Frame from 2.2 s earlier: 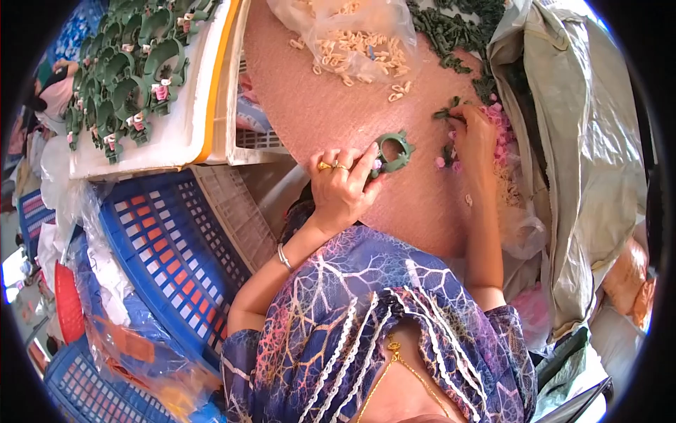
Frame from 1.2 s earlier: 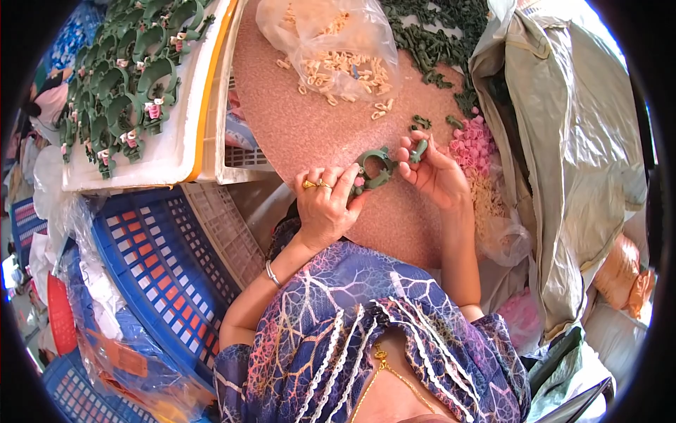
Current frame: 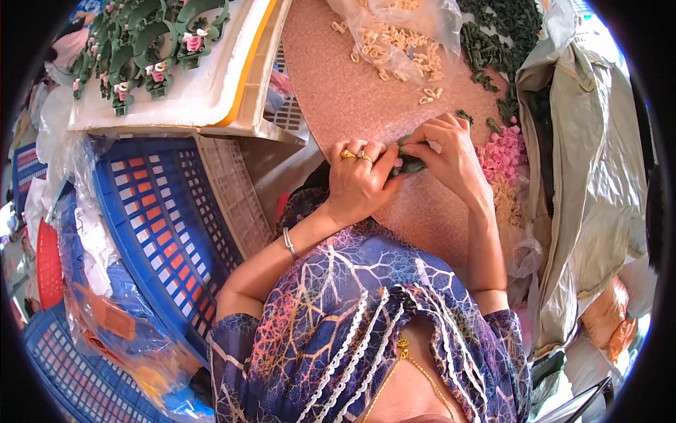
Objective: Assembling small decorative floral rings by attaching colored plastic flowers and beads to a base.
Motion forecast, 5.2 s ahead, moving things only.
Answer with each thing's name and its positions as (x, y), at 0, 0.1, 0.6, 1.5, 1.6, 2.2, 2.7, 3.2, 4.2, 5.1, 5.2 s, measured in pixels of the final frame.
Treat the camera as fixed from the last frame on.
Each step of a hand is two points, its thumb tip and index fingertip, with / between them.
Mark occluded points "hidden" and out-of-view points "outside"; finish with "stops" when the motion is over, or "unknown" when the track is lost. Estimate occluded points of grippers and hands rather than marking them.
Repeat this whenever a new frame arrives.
green plastic ring base: (407, 161) (406, 160) (406, 160) (101, 106) (66, 124) hidden hidden hidden hidden hidden hidden
left hand: (399, 176)/(396, 148) (398, 176)/(395, 148) (397, 177)/(394, 148) (91, 148)/(110, 119) (63, 152)/(78, 126) (77, 100)/(81, 109) (357, 176)/(353, 159) (382, 182)/(388, 163) (405, 202)/(417, 164) (386, 182)/(379, 147) (414, 189)/(412, 153)
right hand: (410, 150)/(413, 148) (406, 150)/(412, 148) (403, 149)/(411, 136) (453, 140)/(454, 135) (452, 140)/(452, 135) (459, 141)/(460, 134) (488, 145)/(489, 136) (451, 180)/(461, 166) (467, 160)/(476, 151) (487, 65)/(493, 59) (535, 81)/(541, 77)

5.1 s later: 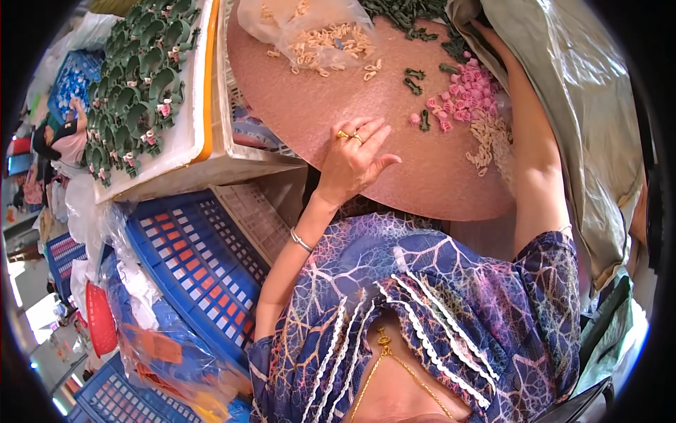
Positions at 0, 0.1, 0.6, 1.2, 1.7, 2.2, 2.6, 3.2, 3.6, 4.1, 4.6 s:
green plastic ring base: hidden hidden hidden hidden (395, 101) (380, 100) (375, 94) stops
green plastic ring base: hidden hidden hidden hidden (437, 100) (432, 111) (427, 107) (414, 102) stops
small green plastic clip: (413, 86) (413, 86) (413, 86) (413, 86) (413, 86) (413, 86) (413, 86) (413, 86) (413, 86) (460, 98) (462, 98)
left hand: (399, 162)/(386, 130) (427, 162)/(418, 128) (422, 161)/(417, 130) (428, 151)/(421, 120) (373, 108)/(369, 85) (373, 125)/(367, 106) (408, 172)/(414, 142) (417, 160)/(411, 131) (419, 154)/(405, 124) (422, 193)/(421, 156) (426, 180)/(422, 149)
right hand: (485, 34)/(489, 27) (530, 33)/(536, 28) (558, 162)/(566, 151) (529, 49)/(529, 46) (407, 144)/(400, 129) (467, 117)/(464, 93) (430, 117)/(424, 86) (469, 87)/(465, 67) (460, 98)/(462, 88) (466, 104)/(462, 95) (454, 126)/(452, 113)

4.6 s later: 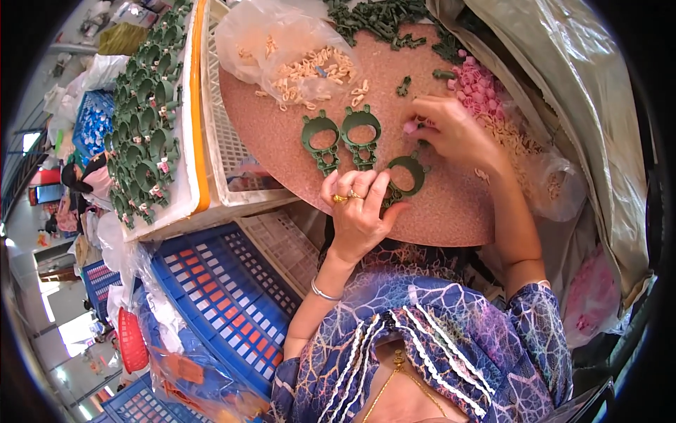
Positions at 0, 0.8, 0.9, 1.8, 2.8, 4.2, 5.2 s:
green plastic ring base: (361, 134) (361, 134) (361, 134) (361, 134) (361, 134) (368, 140) (370, 148)
green plastic ring base: (401, 179) (374, 191) (376, 190) (408, 180) (413, 178) stops
pink plastic flower: (410, 127) (384, 189) (384, 184) hidden (392, 190) stops
left hand: (403, 203)/(387, 175) (393, 193)/(371, 171) (395, 191)/(371, 170) (403, 204)/(391, 189) (400, 196)/(364, 178) (376, 172)/(355, 158) (351, 157)/(315, 145)
right hand: (413, 139)/(407, 126) (388, 185)/(387, 176) (388, 182)/(389, 172) (448, 94)/(447, 86) (464, 128)/(459, 122) (382, 150)/(373, 139) (412, 114)/(412, 108)

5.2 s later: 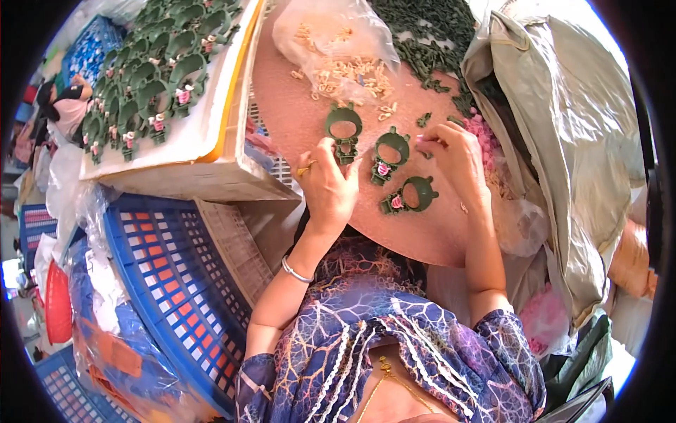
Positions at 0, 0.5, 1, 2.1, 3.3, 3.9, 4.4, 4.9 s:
green plastic ring base: (343, 129) (347, 132) (350, 132) (357, 135) (347, 127) stops
green plastic ring base: (390, 153) (390, 153) (390, 153) (390, 153) (390, 153) (373, 140) stops
green plastic ring base: (413, 196) (413, 196) (413, 196) (413, 196) (413, 196) (388, 173) (391, 173) (385, 172)
pink plastic flower: (382, 169) (382, 169) (382, 169) (382, 169) (382, 169) (361, 156) stops
pink plastic flower: (419, 139) (343, 153) (347, 153) (352, 157) (345, 147) stops
left hand: (357, 164)/(332, 141) (354, 165)/(336, 149) (356, 167)/(338, 153) (361, 173)/(345, 158) (360, 166)/(340, 151) (385, 195)/(375, 171) (391, 198)/(378, 174) (371, 197)/(355, 175)
right hand: (425, 144)/(426, 139) (369, 153)/(356, 145) (377, 155)/(363, 146) (371, 173)/(362, 160) (441, 161)/(444, 151) (464, 151)/(463, 143) (516, 110)/(526, 103) (476, 151)/(500, 132)

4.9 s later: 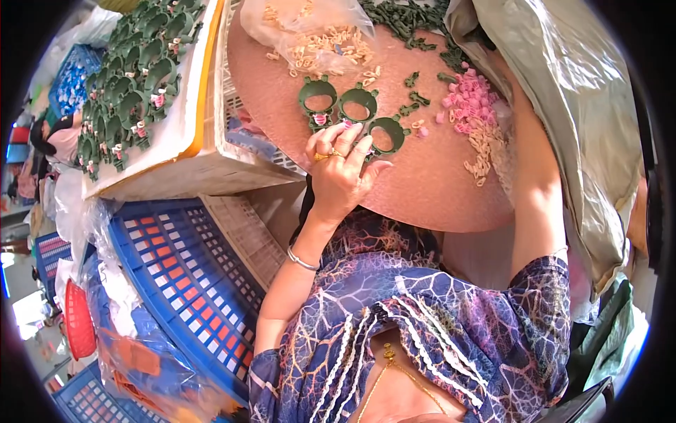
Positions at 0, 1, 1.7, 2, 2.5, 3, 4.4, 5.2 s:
green plastic ring base: (383, 139) (394, 127) (381, 117) stops
green plastic ring base: hidden hidden (404, 161) (397, 160) (395, 160) (395, 160) (395, 160) (389, 166)
green plastic ring base: hidden hidden (438, 193) (453, 182) (443, 198) (442, 205) (425, 202) (425, 202)
green plastic ring base: hidden hidden (443, 159) (450, 146) stops
pink plastic flower: hidden hidden hidden hidden hidden hidden (416, 154) (382, 168)
left hand: (372, 166)/(353, 144) (374, 153)/(365, 134) (379, 172)/(386, 155) (384, 186)/(396, 174) (429, 239)/(439, 232) (423, 219)/(415, 188) (385, 190)/(363, 169) (383, 180)/(372, 161)
right hand: (484, 112)/(506, 91) (494, 52)/(503, 34) (442, 183)/(431, 138) (465, 177)/(467, 146) (438, 208)/(436, 183) (454, 174)/(459, 161) (418, 153)/(413, 143) (389, 160)/(393, 149)

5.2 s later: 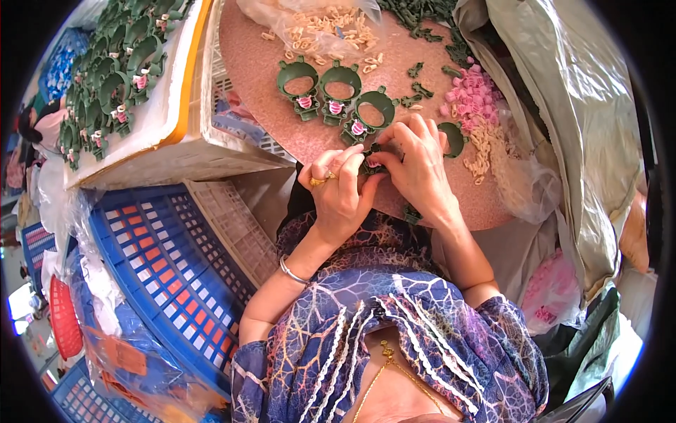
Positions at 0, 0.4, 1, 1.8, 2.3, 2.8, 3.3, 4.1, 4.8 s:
green plastic ring base: (380, 159) (389, 149) (394, 145) (390, 137) stops
green plastic ring base: (412, 209) (412, 209) (412, 209) (412, 209) (429, 176) (430, 177) (429, 174) stops
pink plastic flower: hidden hidden hidden hidden (430, 170) (408, 193) (409, 195) (406, 194) hidden
left hand: (374, 174)/(364, 153) (378, 178)/(367, 164) (383, 176)/(368, 164) (418, 217)/(394, 175) (404, 210)/(401, 186) (401, 209)/(397, 191) (403, 211)/(396, 200) (401, 207)/(400, 204) (398, 209)/(402, 194)
right hand: (381, 153)/(386, 141) (380, 162)/(390, 147) (404, 151)/(414, 143) (440, 109)/(446, 102) (433, 179)/(435, 173) (414, 194)/(424, 181) (418, 200)/(413, 186) (409, 194)/(418, 196) (486, 150)/(492, 151)

